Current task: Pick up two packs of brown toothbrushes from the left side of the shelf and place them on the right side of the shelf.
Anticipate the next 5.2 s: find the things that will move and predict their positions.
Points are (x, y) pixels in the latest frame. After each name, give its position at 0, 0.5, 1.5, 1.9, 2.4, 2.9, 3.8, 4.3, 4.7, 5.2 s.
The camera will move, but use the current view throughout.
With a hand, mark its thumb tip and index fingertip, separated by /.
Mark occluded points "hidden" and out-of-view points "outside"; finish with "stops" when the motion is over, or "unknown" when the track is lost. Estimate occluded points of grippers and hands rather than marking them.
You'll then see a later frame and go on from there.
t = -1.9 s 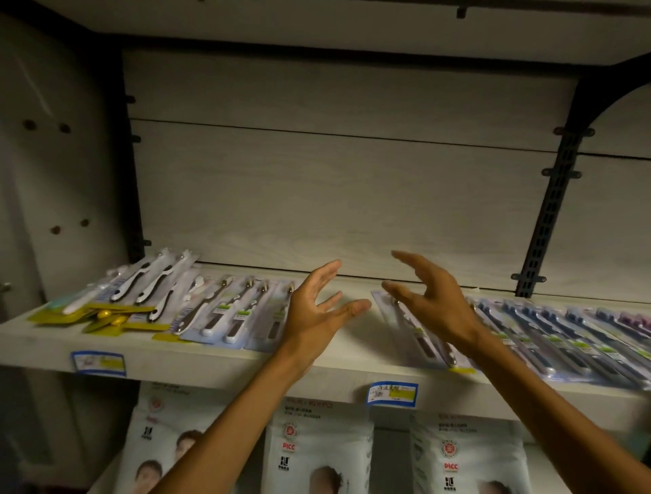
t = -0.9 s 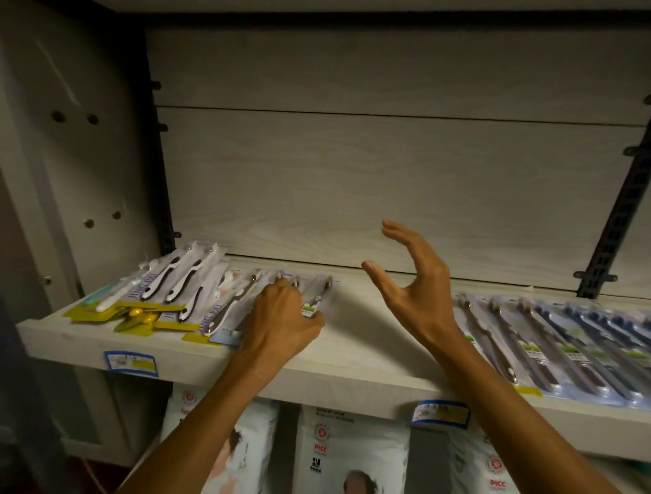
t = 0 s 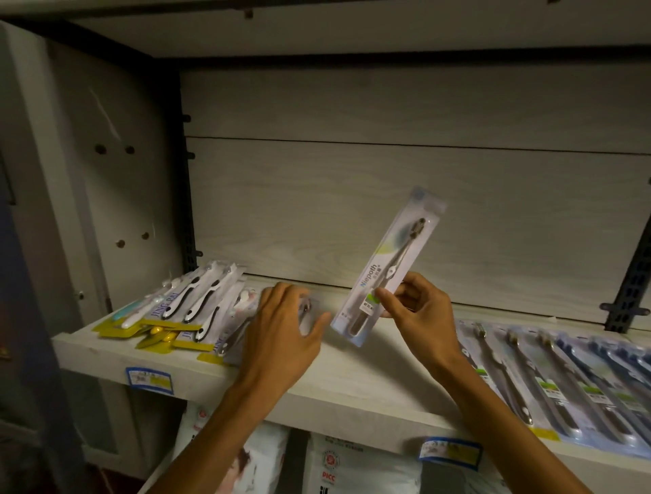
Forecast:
brown toothbrush in pale blue pack: (391, 266) (400, 262) (416, 281) (435, 354) (435, 374) stops
brown toothbrush in pale blue pack: (303, 314) (298, 322) (341, 276) (345, 294) (351, 281) (369, 297) (401, 362) (391, 379) stops
brown toothbrush in pale blue pack: (260, 336) (260, 336) (260, 336) (260, 336) (260, 336) (260, 336) (273, 325) (287, 300) (316, 257) (352, 270)
brown toothbrush in yellow-edged pack: (233, 332) (233, 332) (233, 332) (233, 332) (233, 332) (233, 332) (233, 332) (233, 332) (233, 332) (245, 323)
left hand: (334, 312)/(312, 296) (298, 329)/(276, 329) (339, 313)/(330, 274) (339, 322)/(340, 289) (346, 327)/(336, 279) (342, 329)/(325, 277) (279, 328)/(259, 327) (282, 314)/(272, 313) (312, 318)/(290, 289) (261, 286)/(259, 286)
right hand: (377, 294)/(384, 276) (386, 287)/(395, 270) (421, 288)/(419, 279) (434, 340)/(443, 312) (403, 296)/(409, 276) (374, 299)/(382, 281) (403, 332)/(414, 301) (363, 313)/(368, 289) (321, 297)/(321, 286) (346, 295)/(345, 278)

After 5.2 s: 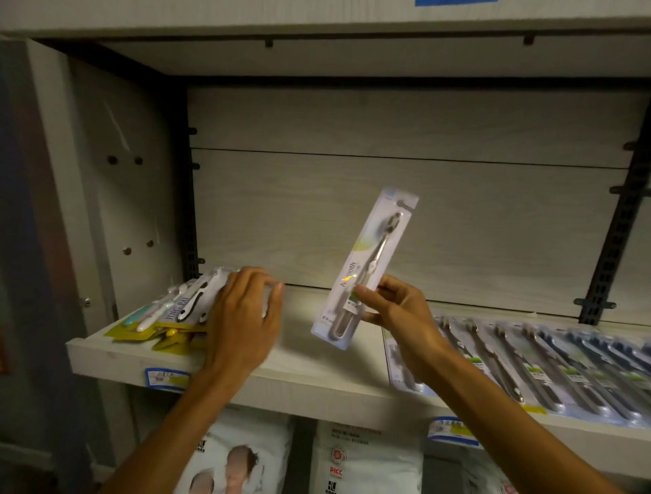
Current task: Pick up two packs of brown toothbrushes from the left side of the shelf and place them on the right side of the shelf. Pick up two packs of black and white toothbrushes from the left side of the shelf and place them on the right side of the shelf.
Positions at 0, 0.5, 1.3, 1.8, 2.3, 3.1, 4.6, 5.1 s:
brown toothbrush in pale blue pack: (366, 268) (384, 283) (367, 276) (369, 321) (371, 339) (357, 357) stops
brown toothbrush in yellow-edged pack: (261, 322) (265, 317) (295, 275) (298, 292) (301, 297) (304, 293) (329, 341) (324, 340)
white and black toothbrush pack: (192, 299) (192, 299) (192, 299) (192, 299) (192, 299) (192, 299) (193, 293) (194, 247)
left hand: (280, 286)/(275, 286) (265, 317)/(250, 314) (295, 297)/(274, 275) (300, 313)/(289, 285) (305, 315)/(294, 289) (304, 307)/(298, 288) (201, 297)/(182, 303) (198, 268)/(186, 268)
right hand: (357, 292)/(355, 277) (375, 302)/(374, 289) (362, 298)/(358, 285) (369, 321)/(377, 298) (376, 328)/(369, 320) (316, 304)/(326, 282) (311, 306)/(336, 297) (235, 259)/(243, 253)

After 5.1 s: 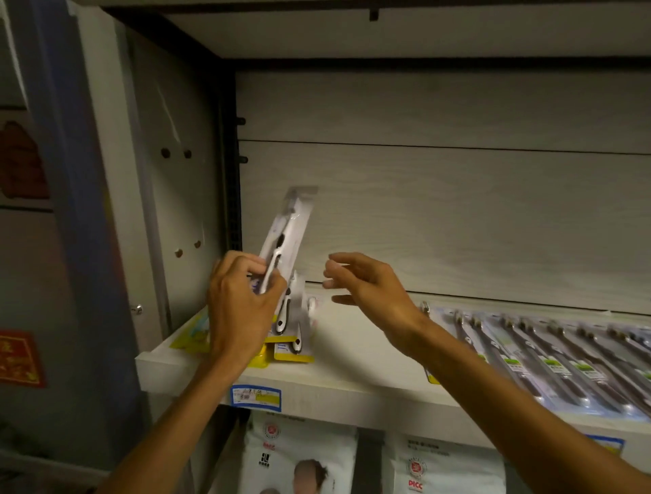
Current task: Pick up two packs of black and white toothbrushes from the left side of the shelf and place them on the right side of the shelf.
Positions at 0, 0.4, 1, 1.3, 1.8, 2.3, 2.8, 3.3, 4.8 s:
white and black toothbrush pack: (282, 250) (341, 249) (406, 249) (422, 250) (438, 251) (430, 302) (425, 341) (449, 363) (449, 363)
white and black toothbrush pack: (285, 310) (285, 307) (284, 302) (287, 299) (309, 267) (353, 263) (343, 265) (365, 260) (379, 344)
left hand: (280, 273)/(269, 272) (328, 286)/(316, 282) (303, 307)/(276, 312) (305, 310)/(278, 302) (311, 283)/(291, 263) (364, 295)/(334, 260) (356, 295)/(326, 262) (375, 298)/(347, 255) (253, 275)/(227, 244)
right hand: (329, 263)/(327, 255) (329, 261)/(330, 250) (386, 262)/(387, 245) (396, 261)/(395, 243) (407, 261)/(405, 244) (411, 296)/(409, 292) (403, 327)/(418, 303) (388, 270)/(392, 253) (366, 328)/(375, 316)

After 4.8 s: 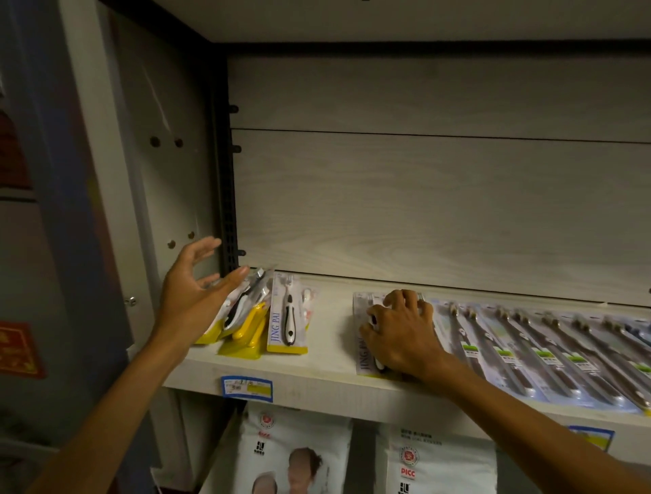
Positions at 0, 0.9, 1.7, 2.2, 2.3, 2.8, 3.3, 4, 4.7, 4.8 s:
white and black toothbrush pack: (371, 336) (390, 345) stops
black-handled toothbrush pack: (244, 300) (247, 291) (333, 241) (380, 256) (383, 261) (398, 269) (370, 301) (348, 327) (350, 340) (350, 340)
white and black toothbrush pack: (289, 315) (289, 315) (289, 315) (289, 315) (298, 311) (305, 296) (295, 250) (299, 263) (299, 250) (308, 243)
left hand: (244, 267)/(217, 236) (247, 294)/(228, 296) (317, 282)/(309, 279) (308, 294)/(280, 299) (315, 308)/(279, 306) (294, 299)/(283, 306) (301, 278)/(269, 247) (309, 292)/(291, 258) (314, 285)/(288, 246) (322, 284)/(294, 241)
right hand: (359, 320)/(369, 308) (327, 280)/(330, 256) (311, 263)/(308, 257) (355, 267)/(358, 262) (360, 272)/(362, 267) (375, 283)/(376, 273) (360, 301)/(374, 287) (336, 318)/(344, 299) (339, 275)/(340, 262) (337, 259)/(335, 248)

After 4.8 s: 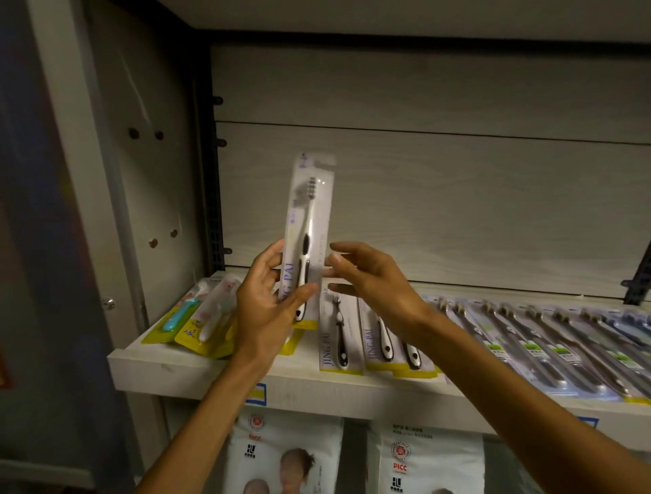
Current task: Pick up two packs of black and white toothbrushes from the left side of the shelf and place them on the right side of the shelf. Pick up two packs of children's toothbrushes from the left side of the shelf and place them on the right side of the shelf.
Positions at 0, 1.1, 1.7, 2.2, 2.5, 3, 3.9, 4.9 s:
white and black toothbrush pack: (306, 241) (318, 329) (313, 337) stops
yellow fox children's toothbrush pack: (242, 322) (242, 322) (242, 316) (247, 313) (253, 297) (297, 259) (317, 259) (225, 295)
pink and white children's toothbrush pack: (213, 316) (213, 316) (213, 316) (213, 316) (213, 316) (213, 316) (218, 291) (156, 227)
left hand: (317, 284)/(287, 239) (263, 274)/(239, 235) (252, 300)/(236, 300) (260, 304)/(234, 314) (263, 294)/(247, 308) (308, 297)/(286, 275) (200, 280)/(203, 289) (141, 262)/(147, 261)
right hand: (332, 257)/(328, 246) (332, 314)/(328, 310) (319, 289)/(318, 269) (321, 282)/(316, 272) (318, 280)/(314, 271) (296, 268)/(290, 271) (320, 255)/(315, 255) (227, 284)/(235, 292)

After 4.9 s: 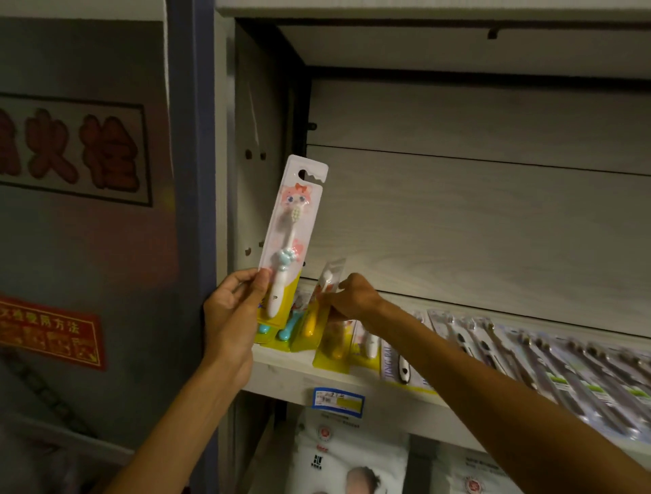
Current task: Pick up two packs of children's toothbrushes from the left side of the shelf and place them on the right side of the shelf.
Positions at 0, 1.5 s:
yellow fox children's toothbrush pack: (318, 306) (313, 326)
pink and white children's toothbrush pack: (289, 240) (362, 314)
left hand: (266, 270)/(269, 269) (299, 297)/(280, 257)
right hand: (318, 296)/(325, 304) (362, 302)/(370, 306)

